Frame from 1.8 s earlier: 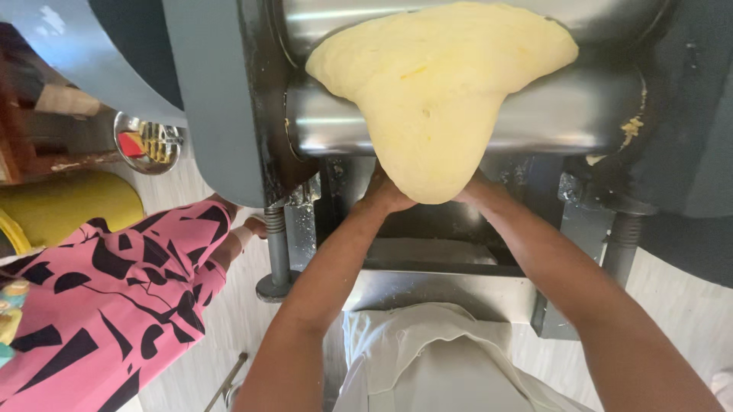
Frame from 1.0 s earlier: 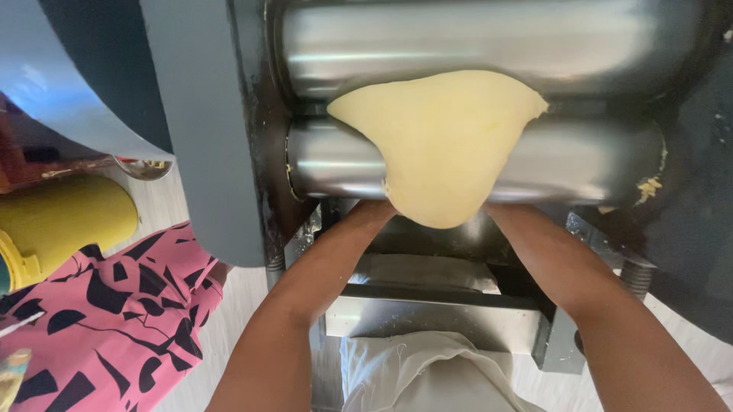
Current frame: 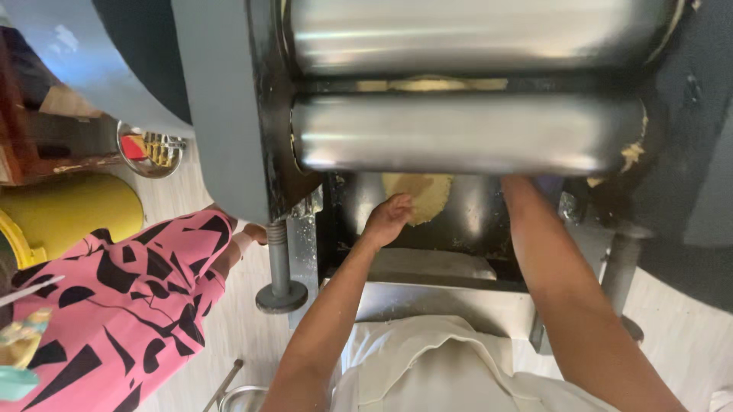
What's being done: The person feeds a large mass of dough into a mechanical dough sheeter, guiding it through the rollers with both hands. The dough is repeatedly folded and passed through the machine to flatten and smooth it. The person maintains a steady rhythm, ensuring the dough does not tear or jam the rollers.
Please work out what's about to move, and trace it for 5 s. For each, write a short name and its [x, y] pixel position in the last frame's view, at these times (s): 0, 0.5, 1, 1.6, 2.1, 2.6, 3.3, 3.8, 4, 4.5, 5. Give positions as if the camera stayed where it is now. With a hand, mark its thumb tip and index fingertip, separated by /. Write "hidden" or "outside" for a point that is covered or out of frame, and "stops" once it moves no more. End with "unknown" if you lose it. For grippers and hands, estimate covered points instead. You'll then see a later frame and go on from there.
large mass of yellow dough: [417, 192] [425, 142] [444, 115] [445, 125] [453, 112] [451, 102] [447, 133] [455, 123] [462, 120] [461, 124] [458, 129]
left hand: [413, 210]/[409, 198] [425, 135]/[443, 159] [451, 243]/[440, 242] [333, 196]/[334, 169] [348, 172]/[379, 150] [365, 161]/[388, 145] [365, 185]/[364, 163] [403, 218]/[386, 186] [409, 210]/[395, 179] [397, 194]/[396, 169] [388, 192]/[393, 164]
right hand: [441, 131]/[451, 114] [531, 195]/[522, 163] [485, 63]/[466, 52] [578, 205]/[549, 188] [511, 176]/[504, 142] [536, 159]/[497, 121] [518, 206]/[528, 169] [574, 189]/[549, 144] [578, 173]/[543, 128] [591, 173]/[539, 136] [588, 187]/[534, 135]

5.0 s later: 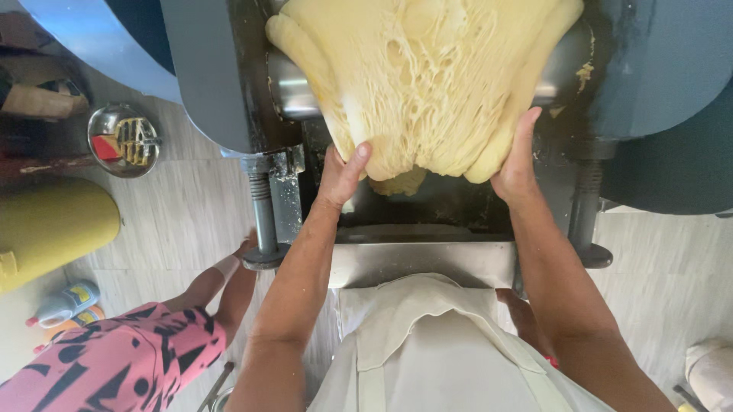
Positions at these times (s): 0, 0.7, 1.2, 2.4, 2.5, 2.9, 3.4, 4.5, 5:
large mass of yellow dough: [424, 82] [425, 78] [417, 77] [432, 85] [432, 86] [432, 89] [426, 95] [439, 147] [436, 114]
left hand: [367, 147]/[371, 130] [364, 142]/[369, 123] [347, 146]/[347, 122] [366, 143]/[379, 130] [364, 143]/[377, 129] [349, 138]/[375, 124] [348, 135]/[371, 123] [449, 255]/[479, 224] [421, 204]/[461, 178]

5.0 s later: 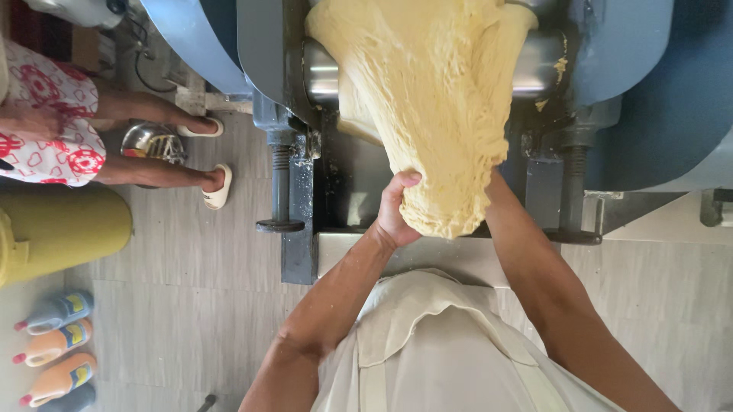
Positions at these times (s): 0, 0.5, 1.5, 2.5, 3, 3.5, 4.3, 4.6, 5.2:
large mass of yellow dough: [429, 103] [414, 81] [424, 105] [444, 116] [445, 117] [453, 112] [424, 121] [432, 116] [418, 123]
left hand: [415, 177]/[451, 162] [385, 140]/[408, 133] [384, 145]/[394, 146] [408, 132]/[413, 129] [411, 129]/[408, 123] [419, 146]/[420, 147] [369, 140]/[365, 139] [371, 149]/[371, 151] [365, 148]/[370, 149]

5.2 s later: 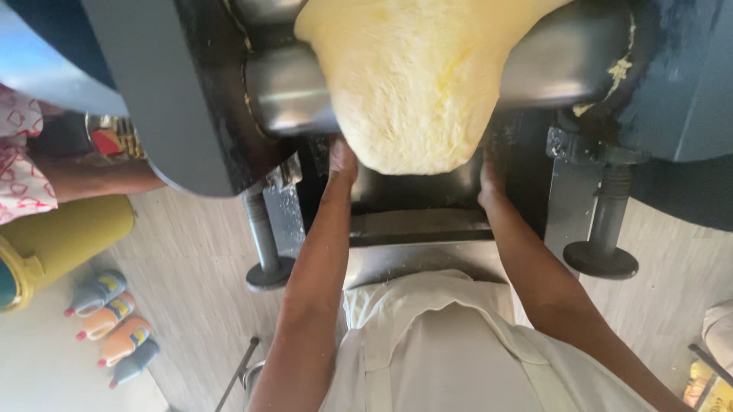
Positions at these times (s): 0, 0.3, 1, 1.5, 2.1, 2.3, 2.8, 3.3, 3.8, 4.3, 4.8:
large mass of yellow dough: [415, 78] [393, 81] [383, 129] [366, 74] [350, 99] [361, 106] [372, 98] [365, 95] [389, 115] [431, 125] [424, 122]
left hand: [352, 124]/[358, 118] [364, 99]/[362, 96] [346, 189]/[375, 167] [308, 151]/[328, 125] [345, 195]/[369, 182] [351, 202]/[372, 184] [328, 184]/[351, 168] [307, 182]/[315, 160] [327, 110]/[333, 109] [335, 85]/[341, 88] [359, 190]/[361, 188]
right hand: [486, 144]/[485, 142] [434, 99]/[428, 90] [458, 166]/[427, 169] [464, 134]/[461, 131] [441, 150]/[431, 148] [432, 139]/[416, 142] [422, 143]/[405, 141] [431, 137]/[389, 147] [450, 79]/[457, 74] [450, 79]/[450, 74] [467, 153]/[464, 142]

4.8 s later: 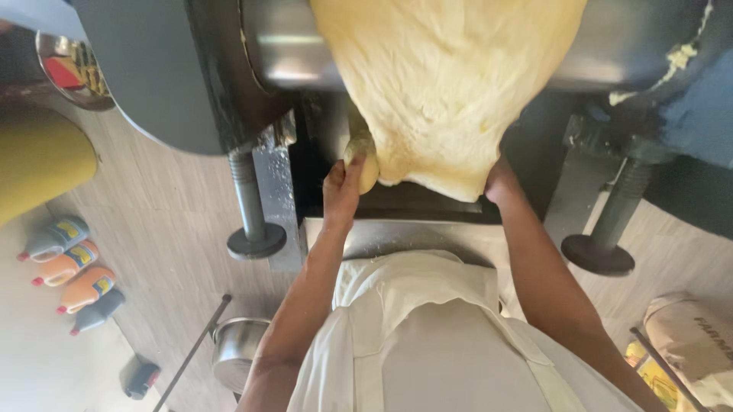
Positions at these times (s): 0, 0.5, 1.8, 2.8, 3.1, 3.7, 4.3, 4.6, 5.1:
large mass of yellow dough: [438, 85] [460, 117] [463, 34] [466, 14] [460, 9] [481, 11] [468, 8] [465, 0] [466, 7]
left hand: [361, 153]/[362, 152] [398, 111]/[399, 83] [355, 30]/[360, 29] [326, 117]/[327, 94] [364, 51]/[373, 42] [405, 51]/[418, 44] [405, 98]/[412, 89] [387, 20]/[400, 14] [407, 57]/[422, 48]
right hand: [479, 124]/[476, 113] [519, 133]/[497, 107] [521, 13]/[516, 2] [575, 62]/[570, 42] outside [498, 9]/outside [514, 35]/[480, 11] outside [505, 35]/[470, 10]

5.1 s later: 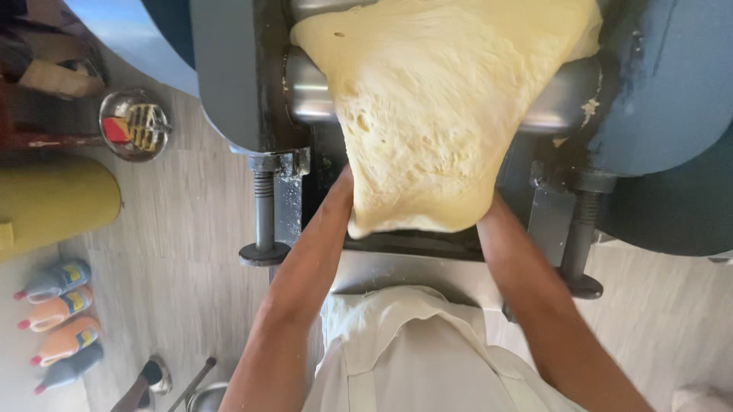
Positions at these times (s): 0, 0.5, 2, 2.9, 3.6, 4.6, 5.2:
large mass of yellow dough: [433, 109] [434, 130] [421, 105] [428, 103] [439, 117] [415, 102] [421, 125]
left hand: [394, 139]/[405, 134] [390, 182]/[398, 166] [351, 142]/[355, 125] [341, 194]/[350, 189] [374, 160]/[385, 151] [366, 113]/[378, 108] [371, 131]/[380, 125]
right hand: [456, 126]/[434, 110] [487, 160]/[457, 140] [509, 152]/[476, 135] [512, 189]/[506, 159] [438, 196]/[428, 185] [421, 136]/[415, 129] [445, 155]/[440, 149]

